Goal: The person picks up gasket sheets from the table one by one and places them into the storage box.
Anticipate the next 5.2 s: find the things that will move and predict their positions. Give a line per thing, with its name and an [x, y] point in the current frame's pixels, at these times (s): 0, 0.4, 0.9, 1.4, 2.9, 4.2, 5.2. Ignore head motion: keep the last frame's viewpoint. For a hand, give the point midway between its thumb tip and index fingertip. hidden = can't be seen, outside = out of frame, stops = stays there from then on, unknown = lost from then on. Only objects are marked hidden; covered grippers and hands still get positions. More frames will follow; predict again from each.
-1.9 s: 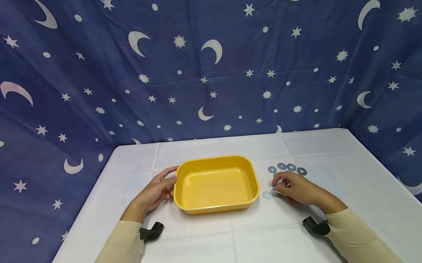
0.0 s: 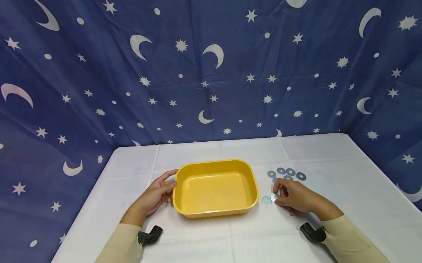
round metal washer gasket: [275, 197] [274, 197] [275, 197] [275, 196] [249, 179] [224, 194] [224, 196]
right hand: [273, 199] [273, 198] [273, 198] [273, 198] [248, 180] [223, 193] [223, 195]

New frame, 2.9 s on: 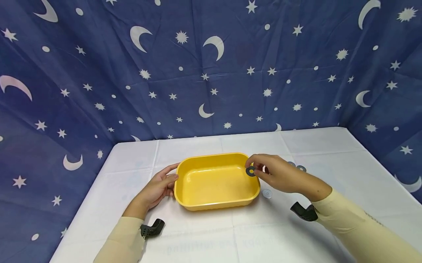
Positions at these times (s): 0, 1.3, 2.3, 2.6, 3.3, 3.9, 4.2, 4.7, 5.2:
round metal washer gasket: [251, 171] [226, 187] [225, 189] stops
right hand: [250, 172] [225, 186] [224, 188] [223, 188] [225, 189] [233, 176] [247, 177] [264, 177] [265, 182]

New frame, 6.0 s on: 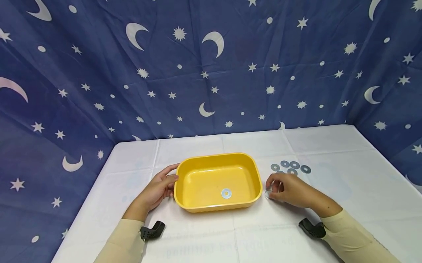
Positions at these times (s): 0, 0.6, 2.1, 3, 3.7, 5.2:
round metal washer gasket: [269, 194] [269, 194] [270, 195] [269, 194] [270, 193] [271, 185]

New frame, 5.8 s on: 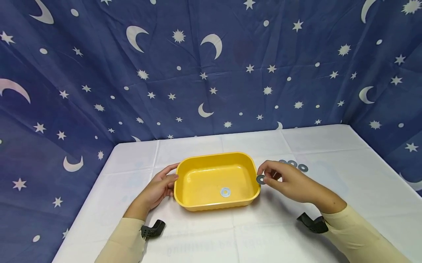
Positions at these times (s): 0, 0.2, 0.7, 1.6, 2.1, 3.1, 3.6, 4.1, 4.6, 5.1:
round metal washer gasket: [261, 179] [255, 177] [242, 180] [236, 188] [235, 190] stops
right hand: [260, 179] [253, 177] [240, 181] [234, 188] [234, 189] [234, 190] [234, 188] [234, 186] [237, 175] [265, 170]

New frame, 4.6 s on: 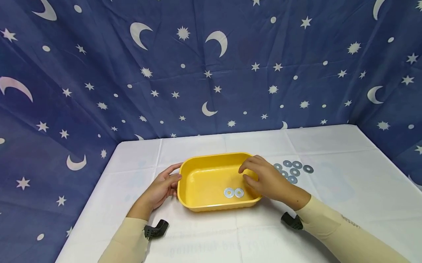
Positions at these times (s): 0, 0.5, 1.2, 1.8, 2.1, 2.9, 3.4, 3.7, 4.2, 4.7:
right hand: [241, 176] [270, 171] [299, 166] [307, 168] stops

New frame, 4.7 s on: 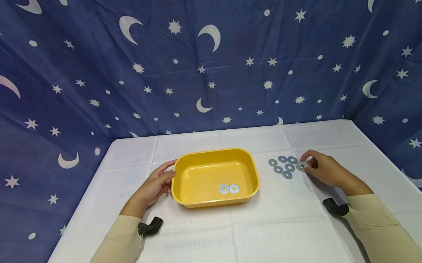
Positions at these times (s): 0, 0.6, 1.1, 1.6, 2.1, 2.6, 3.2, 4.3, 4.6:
round metal washer gasket: [301, 166] [300, 167] [289, 165] [276, 165] [261, 165] [240, 167] [227, 175] [227, 180] [227, 181]
right hand: [302, 165] [299, 164] [290, 165] [277, 164] [262, 164] [241, 167] [227, 174] [226, 177] [227, 178]

